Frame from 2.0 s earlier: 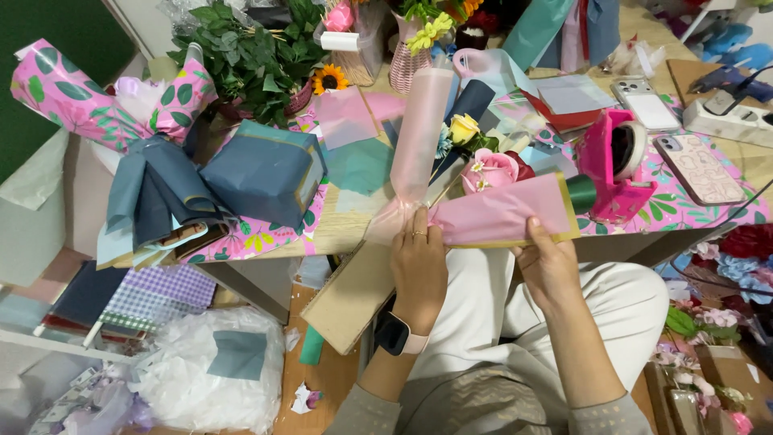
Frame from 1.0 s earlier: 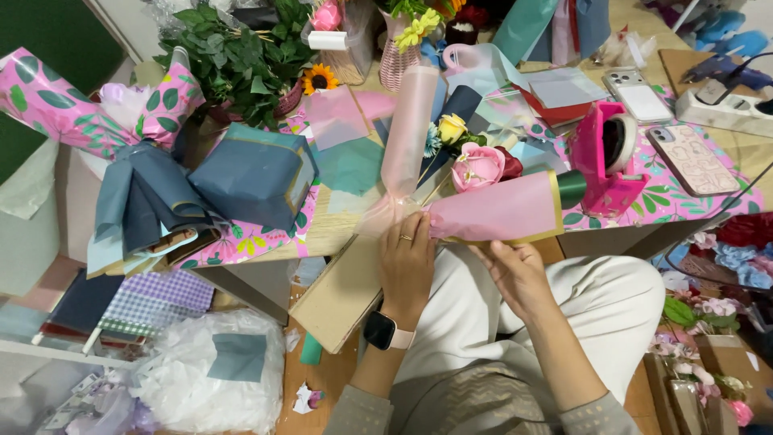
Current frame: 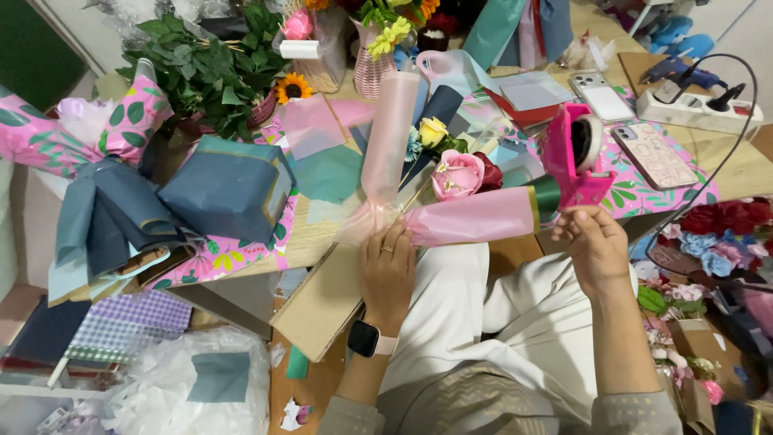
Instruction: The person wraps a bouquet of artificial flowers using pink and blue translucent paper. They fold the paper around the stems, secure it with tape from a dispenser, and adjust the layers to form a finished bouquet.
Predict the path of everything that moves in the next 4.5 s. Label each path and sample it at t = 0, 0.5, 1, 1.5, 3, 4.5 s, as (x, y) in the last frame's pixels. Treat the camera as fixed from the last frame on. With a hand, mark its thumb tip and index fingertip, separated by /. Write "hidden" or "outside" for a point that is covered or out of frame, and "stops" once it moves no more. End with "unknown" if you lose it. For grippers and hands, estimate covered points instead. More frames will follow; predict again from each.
left hand: (415, 240)/(409, 233) (417, 244)/(414, 235) (414, 235)/(411, 228) (406, 226)/(404, 224) stops
right hand: (580, 213)/(571, 209) (543, 191)/(542, 194) (549, 229)/(547, 224) (530, 224)/(536, 216) (444, 252)/(447, 264) (614, 168)/(617, 164)

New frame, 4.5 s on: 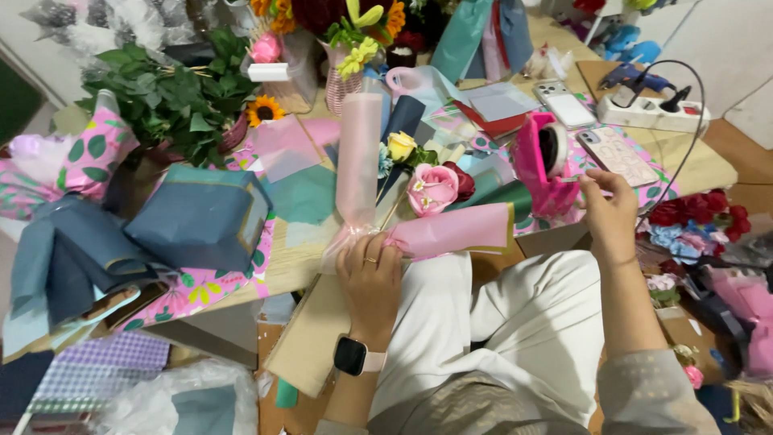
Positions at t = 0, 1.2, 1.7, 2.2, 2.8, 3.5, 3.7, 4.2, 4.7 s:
right hand: (584, 177)/(587, 173) (578, 194)/(588, 211) (567, 214)/(568, 222) (561, 220)/(561, 224) (547, 241)/(547, 247) (553, 236)/(563, 227) (554, 219)/(559, 218) (551, 215)/(553, 215) (556, 219)/(552, 217)

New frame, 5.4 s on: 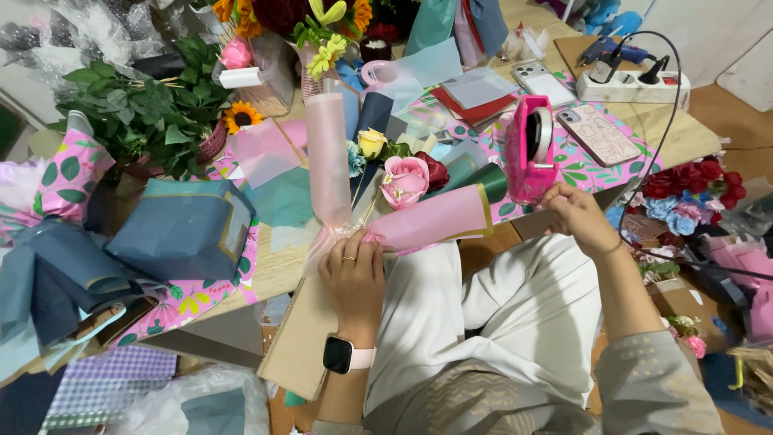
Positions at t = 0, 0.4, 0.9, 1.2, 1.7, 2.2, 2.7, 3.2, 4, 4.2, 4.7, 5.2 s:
pink wrapping sheet with gold border: (434, 219) (430, 220) (427, 216) (437, 206) (429, 231) (431, 229) (434, 229) (435, 229) (438, 237) (437, 239) (444, 241) (446, 244)
right hand: (546, 203)/(542, 200) (514, 257)/(517, 266) (428, 260)/(425, 269) (385, 217)/(386, 230) (385, 231)/(386, 231) (375, 219)/(387, 214) (377, 217)/(386, 219) (374, 224)/(381, 230) (381, 222)/(386, 230) (381, 225)/(387, 233) (384, 235)/(392, 243) (378, 233)/(386, 241)

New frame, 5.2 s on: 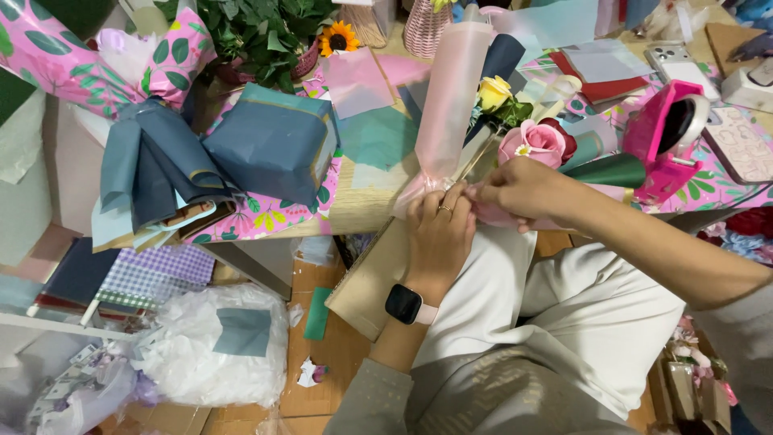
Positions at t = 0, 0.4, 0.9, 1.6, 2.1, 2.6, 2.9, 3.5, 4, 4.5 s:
artificial flower bouquet in paper wrap: (489, 149) (491, 146) (488, 148) (487, 147) (483, 147) (484, 146) (482, 146) (481, 146) (481, 136) (475, 130)
pink wrapping sheet with gold border: (546, 222) (583, 196) (562, 197) (547, 202) (544, 200) (546, 197) (545, 193) (543, 186) (536, 180) (532, 173)
left hand: (470, 212)/(464, 203) (465, 212)/(464, 199) (463, 215)/(464, 192) (468, 206)/(467, 195) (468, 205)/(465, 189) (466, 214)/(468, 188) (458, 212)/(467, 183) (458, 208)/(466, 180) (456, 209)/(453, 186) (457, 213)/(449, 187)
right hand: (475, 193)/(476, 204) (467, 191)/(477, 205) (485, 214)/(476, 216) (484, 250)/(481, 227) (477, 248)/(474, 230) (470, 240)/(468, 239) (468, 230)/(465, 225) (474, 225)/(465, 215) (467, 213)/(466, 214) (466, 204)/(468, 213)

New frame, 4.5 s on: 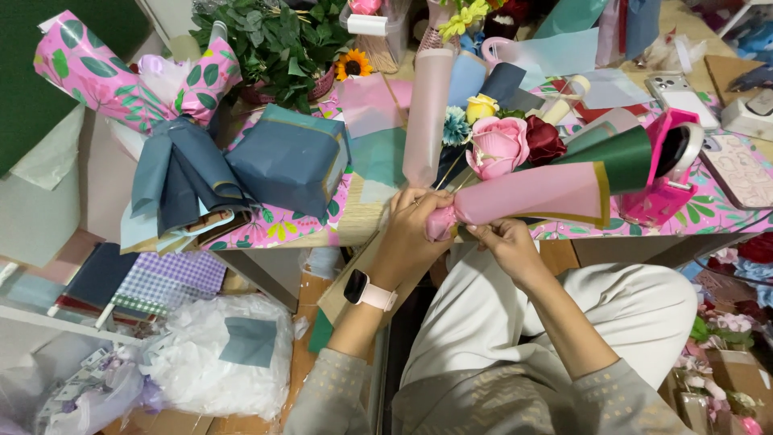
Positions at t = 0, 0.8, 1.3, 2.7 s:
pink wrapping sheet with gold border: (529, 196) (531, 190) (505, 167) (529, 202)
left hand: (457, 231)/(450, 206) (461, 234)/(454, 204) (448, 233)/(438, 205) (494, 243)/(465, 212)
right hand: (467, 224)/(469, 233) (472, 222)/(476, 228) (469, 220)/(469, 215) (574, 208)/(574, 197)

